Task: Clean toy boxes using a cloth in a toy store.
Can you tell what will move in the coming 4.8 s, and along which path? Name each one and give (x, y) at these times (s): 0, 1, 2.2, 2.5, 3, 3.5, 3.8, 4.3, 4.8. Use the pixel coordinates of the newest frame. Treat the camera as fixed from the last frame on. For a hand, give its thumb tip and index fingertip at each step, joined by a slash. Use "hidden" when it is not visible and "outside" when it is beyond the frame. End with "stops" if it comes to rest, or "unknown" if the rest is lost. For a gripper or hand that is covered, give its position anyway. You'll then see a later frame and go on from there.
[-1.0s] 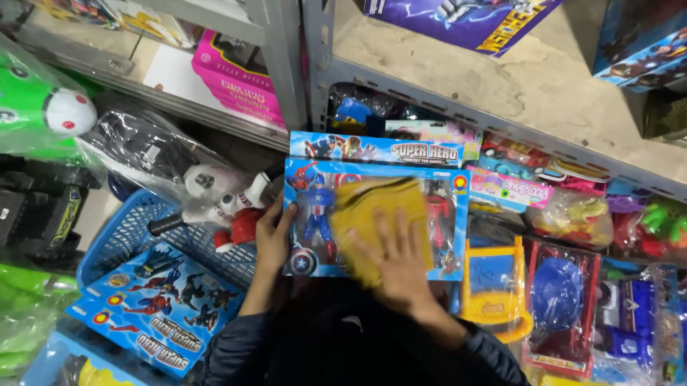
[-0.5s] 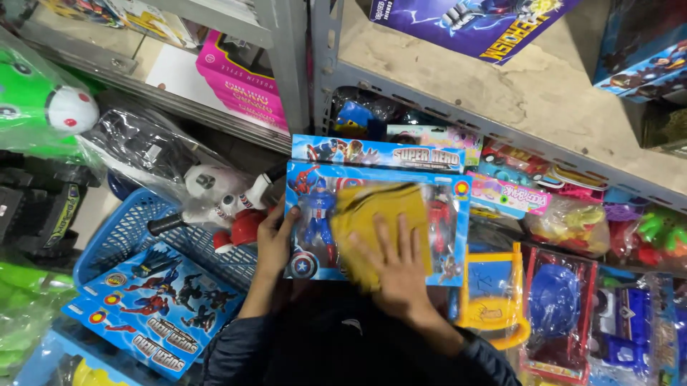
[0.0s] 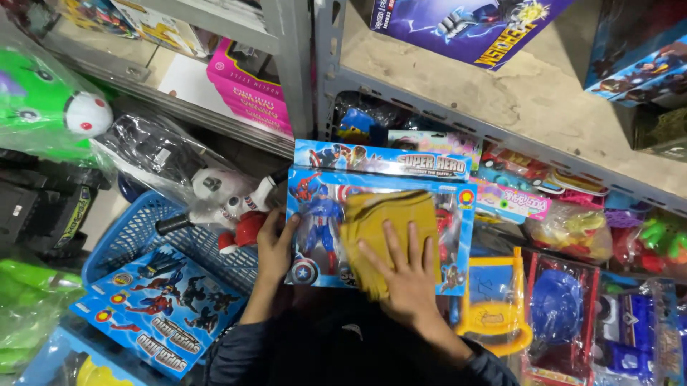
yellow cloth: (390, 241) (430, 227) (428, 224) (481, 184) (374, 180) (305, 192) (317, 236) (328, 248) (362, 251)
blue Super Hero action figure box: (381, 218) (391, 214) (390, 210) (383, 209) (388, 205) (392, 201) (383, 205) (383, 205) (388, 204)
left hand: (296, 219)/(296, 213) (298, 218)/(296, 203) (294, 216)/(291, 200) (291, 215)/(286, 198) (278, 214)/(286, 199) (262, 218)/(286, 208) (243, 231)/(237, 185) (245, 234)/(230, 189) (291, 205)/(294, 191)
right hand: (381, 275)/(371, 235) (409, 252)/(409, 218) (405, 257)/(399, 215) (420, 223)/(426, 186) (342, 223)/(339, 180) (304, 243)/(277, 207) (323, 267)/(297, 233) (342, 285)/(300, 261) (379, 297)/(332, 276)

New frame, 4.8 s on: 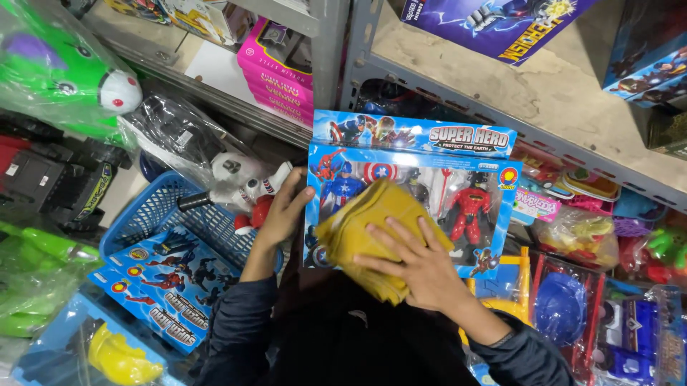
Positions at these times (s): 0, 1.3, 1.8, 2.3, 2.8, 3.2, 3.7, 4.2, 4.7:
yellow cloth: (381, 238) (408, 239) (367, 247) (381, 228) (377, 225) (384, 234) (412, 252) (493, 237) (508, 175)
left hand: (313, 189)/(316, 176) (307, 192)/(310, 180) (304, 191)/(297, 169) (307, 192)/(292, 166) (313, 201)/(303, 181) stops
right hand: (394, 285)/(350, 260) (397, 284)/(375, 248) (384, 273)/(347, 257) (383, 262)/(364, 228) (375, 264)/(355, 229) (394, 258)/(377, 226) (398, 284)/(396, 249) (449, 272)/(455, 233) (452, 216)/(467, 176)

